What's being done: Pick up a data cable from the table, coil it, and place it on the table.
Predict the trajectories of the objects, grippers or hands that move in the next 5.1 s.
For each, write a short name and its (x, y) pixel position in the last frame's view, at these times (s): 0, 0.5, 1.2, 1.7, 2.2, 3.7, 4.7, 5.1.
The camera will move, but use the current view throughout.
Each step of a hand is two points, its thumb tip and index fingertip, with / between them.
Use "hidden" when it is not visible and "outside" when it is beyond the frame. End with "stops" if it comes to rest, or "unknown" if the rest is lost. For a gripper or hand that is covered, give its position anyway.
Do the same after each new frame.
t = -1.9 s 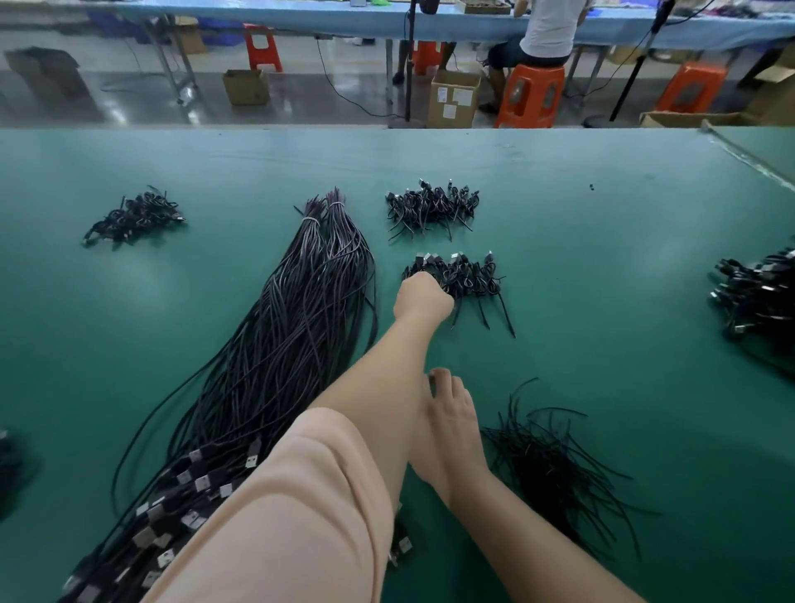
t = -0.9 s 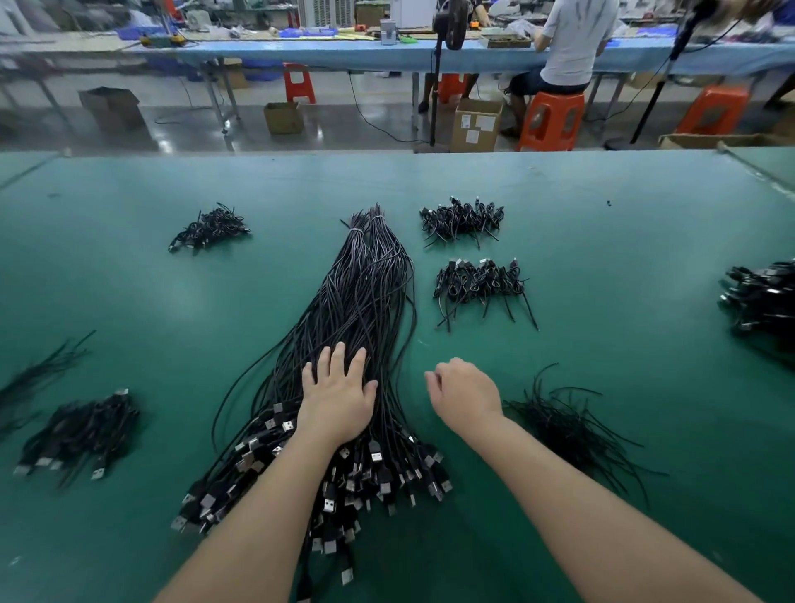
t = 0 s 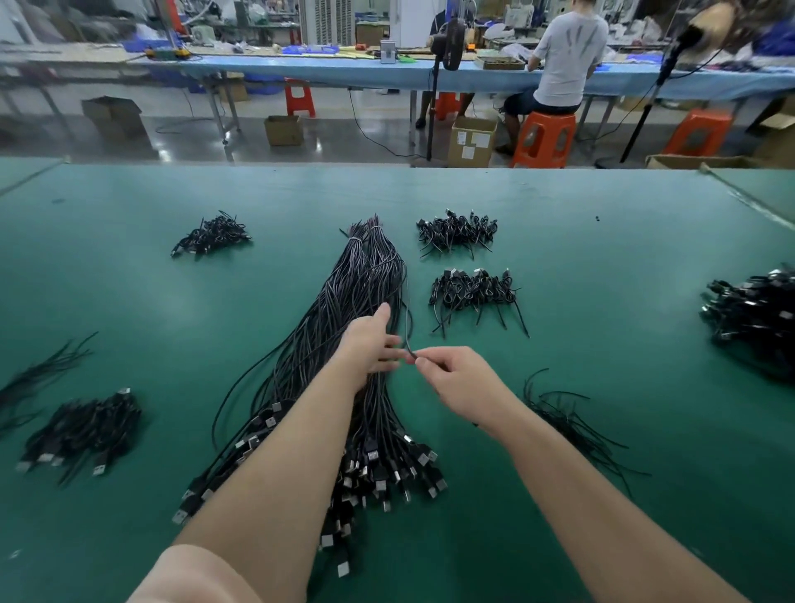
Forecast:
black USB data cable: (409, 348) (407, 348) (434, 352) (449, 393) (441, 357) (400, 342) (395, 354) (406, 383)
left hand: (386, 310)/(393, 332) (342, 321)/(344, 320) (423, 300)/(467, 250) (470, 294)/(482, 301) (418, 263)/(467, 284) (397, 311)/(419, 311) (384, 301)/(415, 302) (430, 351)/(454, 372)
right hand: (417, 357)/(403, 365) (485, 366)/(469, 383) (475, 305)/(437, 313) (439, 328)/(425, 331) (435, 355)/(439, 386) (402, 357)/(424, 391) (402, 373)/(424, 403) (426, 327)/(452, 358)

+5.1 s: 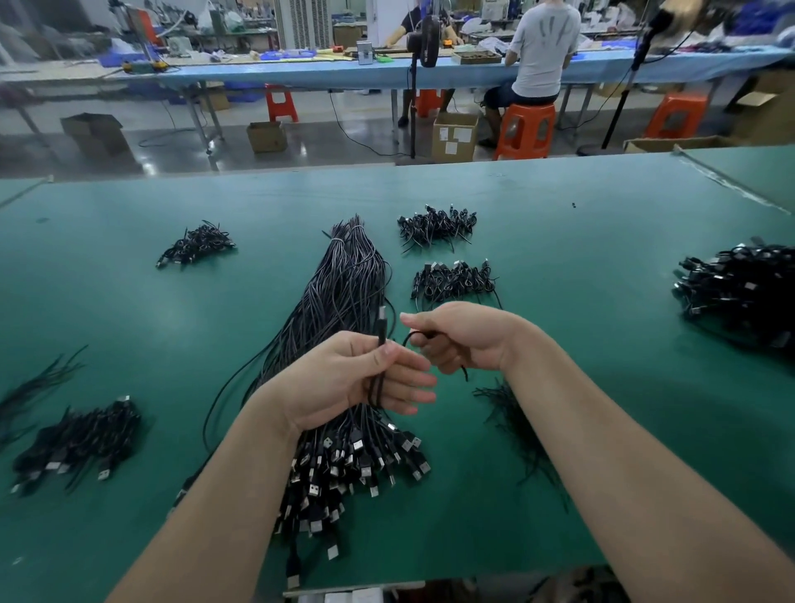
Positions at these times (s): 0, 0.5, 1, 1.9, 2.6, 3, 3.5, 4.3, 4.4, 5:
black USB data cable: (379, 370) (378, 355) (374, 318) (348, 331) (385, 346) (394, 352) (378, 335) (381, 349) (387, 330) (384, 349)
left hand: (397, 338)/(423, 357) (376, 316)/(398, 325) (366, 284)/(388, 288) (354, 293)/(382, 295) (399, 325)/(418, 335) (391, 318)/(419, 323) (374, 301)/(392, 301) (384, 322)/(399, 329) (394, 331)/(407, 335) (378, 316)/(402, 321)
right hand: (397, 317)/(421, 344) (384, 308)/(383, 338) (385, 320)/(387, 354) (420, 297)/(438, 321) (400, 303)/(400, 326) (403, 312)/(400, 339) (394, 346)/(386, 375) (441, 306)/(412, 310) (441, 300)/(410, 307) (408, 332)/(381, 318)

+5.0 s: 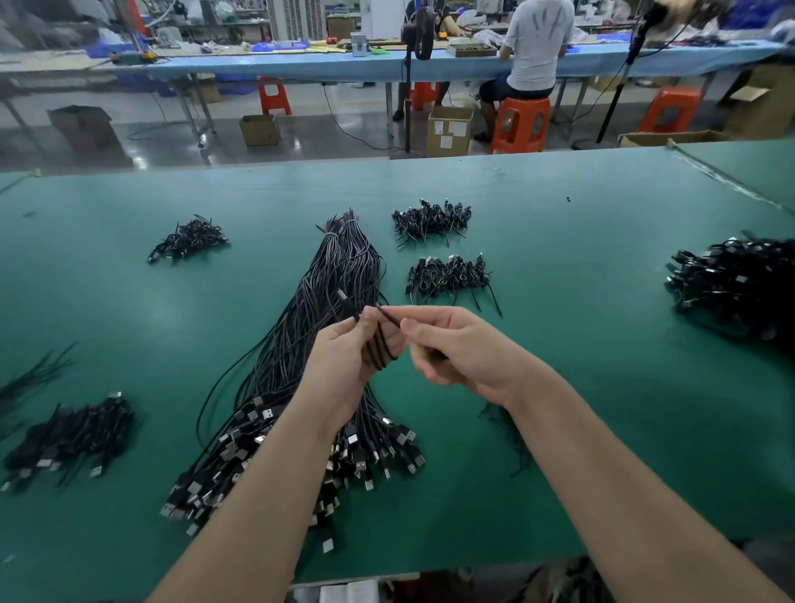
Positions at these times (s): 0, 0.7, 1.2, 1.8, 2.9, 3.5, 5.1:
black USB data cable: (378, 343) (374, 333) (375, 334) (395, 350) (408, 343) (392, 350) hidden
left hand: (372, 309)/(396, 315) (371, 293)/(391, 298) (368, 300)/(386, 302) (394, 319)/(413, 325) (424, 342)/(408, 336) (400, 334)/(394, 351) (480, 354)/(510, 345)
right hand: (401, 325)/(374, 312) (394, 352)/(381, 365) (398, 347)/(389, 372) (375, 374)/(377, 352) (398, 362)/(391, 363) (395, 354)/(388, 377) unknown

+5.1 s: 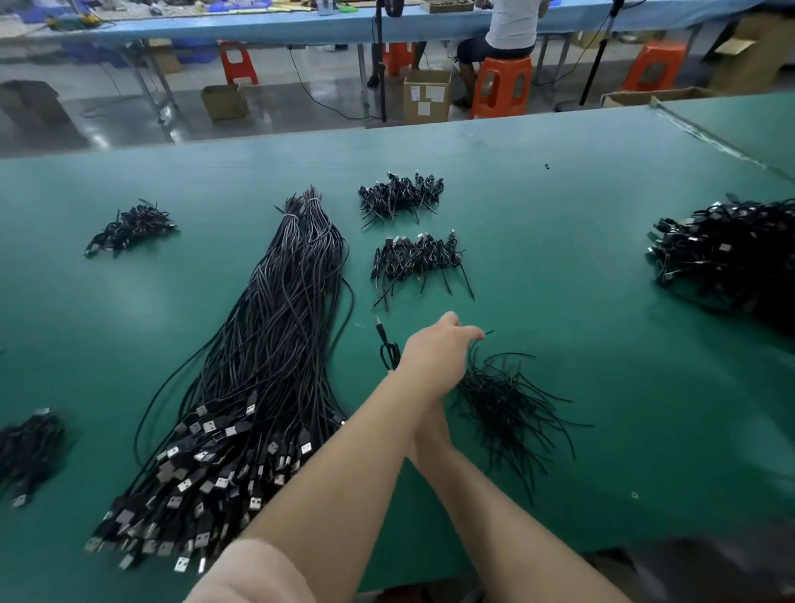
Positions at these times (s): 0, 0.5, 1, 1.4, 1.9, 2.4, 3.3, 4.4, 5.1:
black twist tie: hidden hidden hidden hidden (451, 328) (400, 363) (403, 360) (395, 362) (393, 367)

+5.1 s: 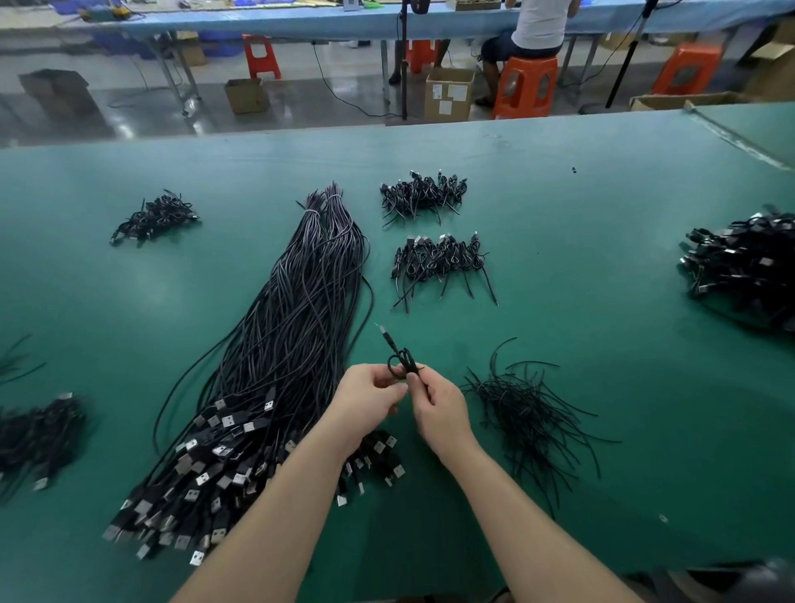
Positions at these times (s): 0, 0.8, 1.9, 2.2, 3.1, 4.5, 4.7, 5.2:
black USB data cable: (405, 366) (401, 367) (400, 376) (398, 375) hidden (422, 356) (426, 354) (404, 339)
black twist tie: (414, 370) (411, 371) (408, 372) (412, 372) hidden (398, 351) (405, 352) (393, 340)
left hand: (403, 383)/(413, 376) (392, 394)/(391, 396) (399, 374)/(400, 377) (402, 371)/(405, 371) (390, 372)/(392, 382) (395, 358)/(395, 355) (399, 352)/(401, 352) (389, 343)/(388, 349)
right hand: (411, 376)/(396, 376) (401, 378)/(413, 399) (405, 385)/(412, 405) (404, 385)/(403, 399) (399, 392)/(403, 402) (396, 332)/(397, 333) (400, 328)/(392, 344) (393, 328)/(395, 323)

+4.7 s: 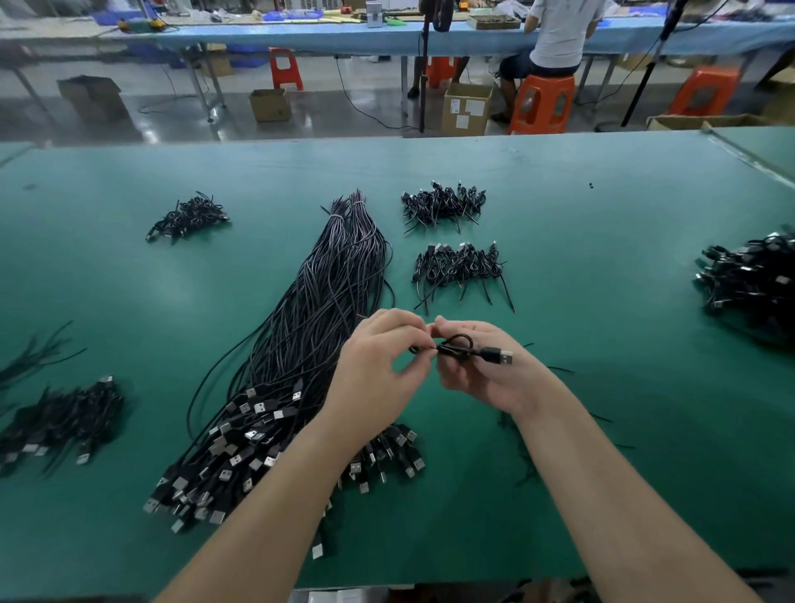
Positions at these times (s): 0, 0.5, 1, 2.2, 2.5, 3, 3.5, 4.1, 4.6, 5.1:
black USB data cable: (452, 349) (431, 335) (421, 329) (425, 335) (441, 356) (419, 334) (447, 352) (423, 341) (437, 337) (426, 336)
black twist tie: (434, 347) (421, 335) (409, 333) (414, 330) (426, 349) (406, 335) (429, 351) (416, 341) stops
left hand: (428, 347)/(430, 346) (418, 339)/(417, 344) (406, 336)/(407, 343) (415, 334)/(412, 347) (416, 350)/(413, 358) (405, 338)/(404, 349) (422, 351)/(419, 362) (415, 344)/(416, 347) stops
right hand: (428, 325)/(421, 338) (422, 324)/(423, 320) (419, 341)/(409, 330) (424, 333)/(412, 336) (429, 331)/(424, 341) (416, 340)/(404, 337) (432, 334)/(418, 346) (423, 342)/(413, 337) (429, 326)/(414, 330) (425, 334)/(417, 337)

